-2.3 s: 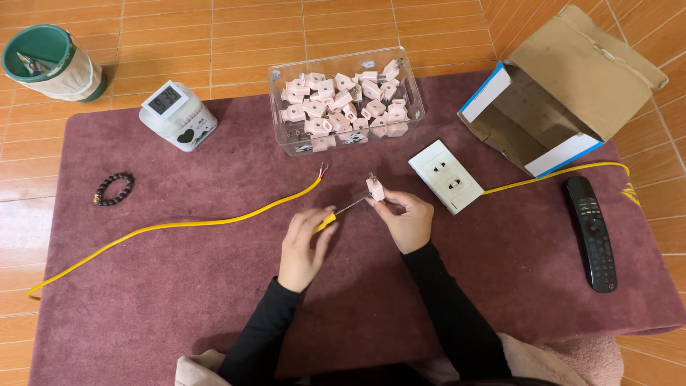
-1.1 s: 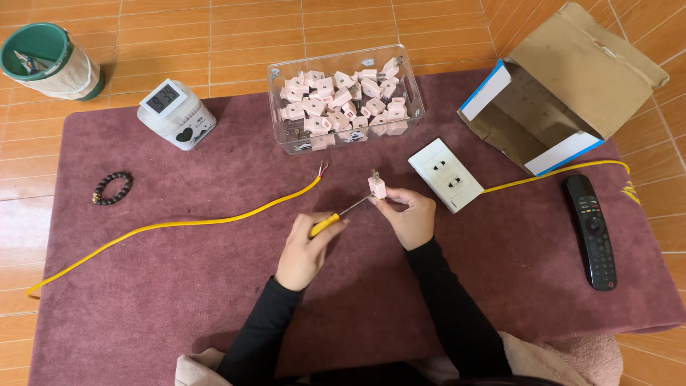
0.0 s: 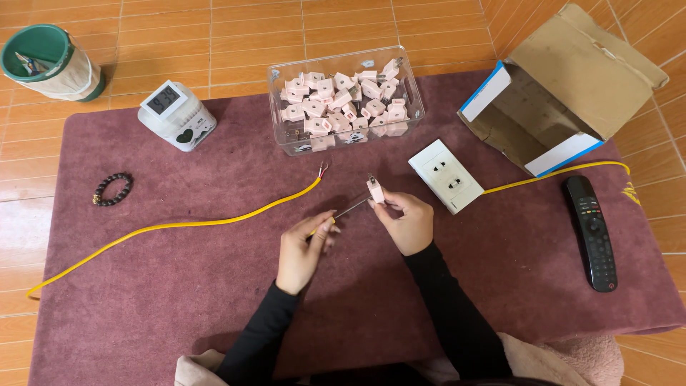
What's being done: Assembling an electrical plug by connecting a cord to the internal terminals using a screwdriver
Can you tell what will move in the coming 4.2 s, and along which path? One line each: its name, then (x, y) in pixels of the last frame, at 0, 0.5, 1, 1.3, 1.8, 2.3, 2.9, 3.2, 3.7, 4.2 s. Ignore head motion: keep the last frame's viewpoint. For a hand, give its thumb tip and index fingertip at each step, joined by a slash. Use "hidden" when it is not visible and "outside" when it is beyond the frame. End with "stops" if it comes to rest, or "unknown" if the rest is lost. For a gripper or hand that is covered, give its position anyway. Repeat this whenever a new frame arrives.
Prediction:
yellow-handled screwdriver: (333, 219) (326, 212) (342, 223) (349, 235) (345, 236) (340, 233) (336, 226) (338, 230) (334, 222) (331, 222)
pink two-pin plug: (375, 191) (388, 183) (387, 185) (385, 188) (382, 192) (378, 197) (377, 196) (375, 197) (376, 195) (406, 181)
left hand: (329, 225)/(333, 214) (320, 219)/(325, 206) (334, 230)/(350, 231) (336, 234)/(355, 251) (329, 235)/(351, 252) (332, 230)/(350, 241) (332, 225)/(340, 214) (326, 219)/(343, 234) (331, 226)/(342, 216) (327, 228)/(332, 220)
right hand: (372, 203)/(380, 191) (383, 197)/(391, 185) (380, 200)/(385, 185) (378, 206)/(383, 191) (372, 209)/(380, 197) (374, 209)/(382, 199) (372, 211)/(383, 200) (373, 206)/(382, 195) (372, 210)/(381, 200) (403, 188)/(411, 179)

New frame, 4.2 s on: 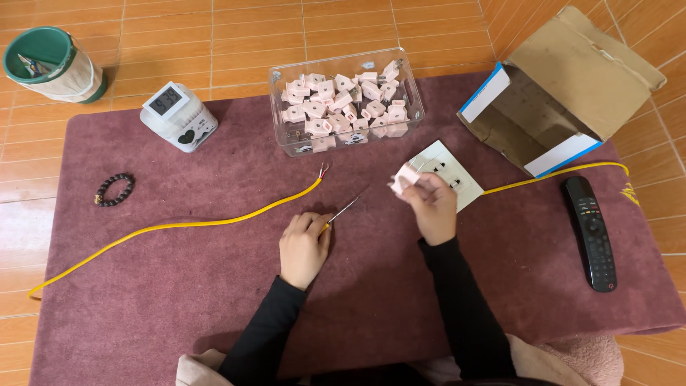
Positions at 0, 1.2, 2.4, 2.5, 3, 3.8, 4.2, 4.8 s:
pink two-pin plug: (404, 180) (504, 97) hidden hidden hidden (493, 100) stops
right hand: (402, 187)/(410, 179) (501, 100)/(503, 96) (463, 84)/(474, 100) (476, 84)/(476, 97) (481, 87)/(471, 98) (348, 111)/(350, 107) (313, 135)/(314, 119) (325, 143)/(326, 126)

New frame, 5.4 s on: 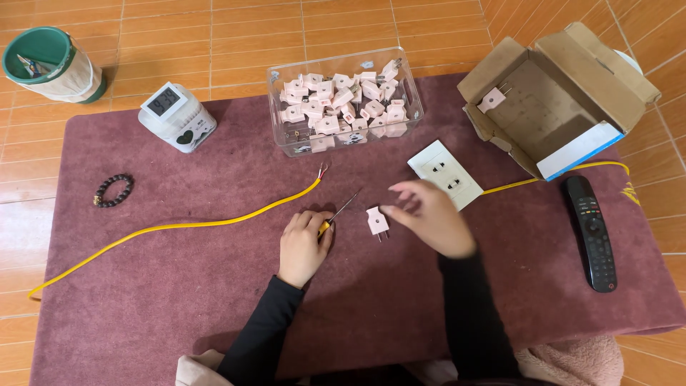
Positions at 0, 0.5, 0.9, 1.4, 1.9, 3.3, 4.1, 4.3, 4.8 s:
pink two-pin plug: (376, 221) (376, 221) (376, 221) (376, 221) (376, 221) (366, 205) (350, 227) (354, 224) (376, 200)
left hand: (330, 229)/(330, 220) (332, 228)/(332, 220) (332, 228)/(332, 220) (332, 229)/(332, 220) (332, 229)/(332, 220) (329, 223)/(327, 206) (332, 222)/(339, 221) (337, 224)/(344, 220) (336, 227)/(336, 208)

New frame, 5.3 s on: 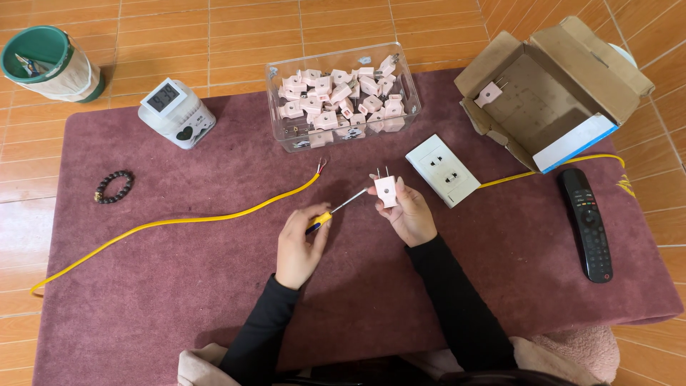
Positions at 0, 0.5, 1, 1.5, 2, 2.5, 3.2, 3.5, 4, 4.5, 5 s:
left hand: (328, 221)/(329, 205) (335, 227)/(337, 220) (329, 226)/(339, 219) (333, 225)/(330, 205) (331, 220)/(332, 207) (322, 216)/(330, 217) (331, 218)/(331, 207) (334, 219)/(331, 207) (328, 214)/(329, 211) (319, 210)/(328, 215) (334, 218)/(330, 205)
right hand: (399, 179)/(380, 182) (399, 184)/(377, 186) (383, 196)/(380, 184) (376, 199)/(382, 179) (376, 199)/(380, 180) stops

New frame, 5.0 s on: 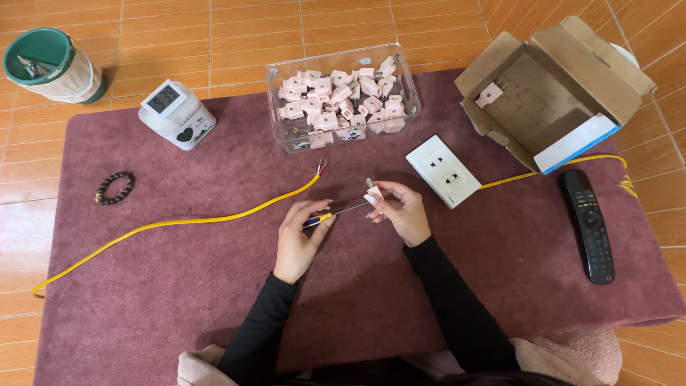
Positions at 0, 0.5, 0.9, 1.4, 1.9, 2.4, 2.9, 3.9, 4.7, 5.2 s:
left hand: (333, 219)/(329, 206) (332, 219)/(329, 208) (331, 220)/(328, 210) (323, 213)/(329, 218) (308, 208)/(319, 216) (322, 214)/(323, 218) (320, 212)/(322, 218) stops
right hand: (371, 200)/(374, 184) (372, 199)/(375, 185) (371, 203)/(374, 188) (370, 203)/(374, 183) (366, 210)/(368, 193) (383, 190)/(366, 185) (372, 203)/(381, 185) (388, 190)/(391, 184) (392, 181)/(384, 181) (382, 190)/(376, 197)

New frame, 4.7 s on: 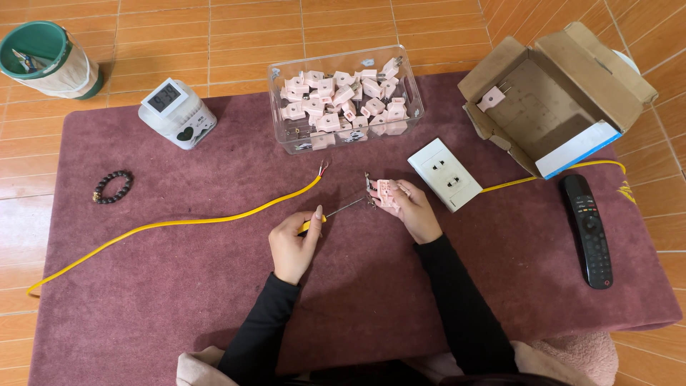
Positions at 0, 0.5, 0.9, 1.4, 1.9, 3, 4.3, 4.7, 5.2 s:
pink two-pin plug: (387, 194) (383, 203) (383, 197) (383, 215) (383, 209) (383, 209) (383, 209) (383, 209) (381, 215)
pink plug casing half: hidden hidden (405, 196) (400, 214) (411, 193) (404, 196) (395, 206) (398, 196) hidden
right hand: (394, 183)/(386, 183) (384, 192)/(378, 198) (386, 192)/(388, 191) (383, 216)/(389, 209) (397, 194)/(401, 186) (403, 198)/(412, 186) (391, 221)/(395, 202) (401, 201)/(400, 188) (374, 226)/(383, 208)

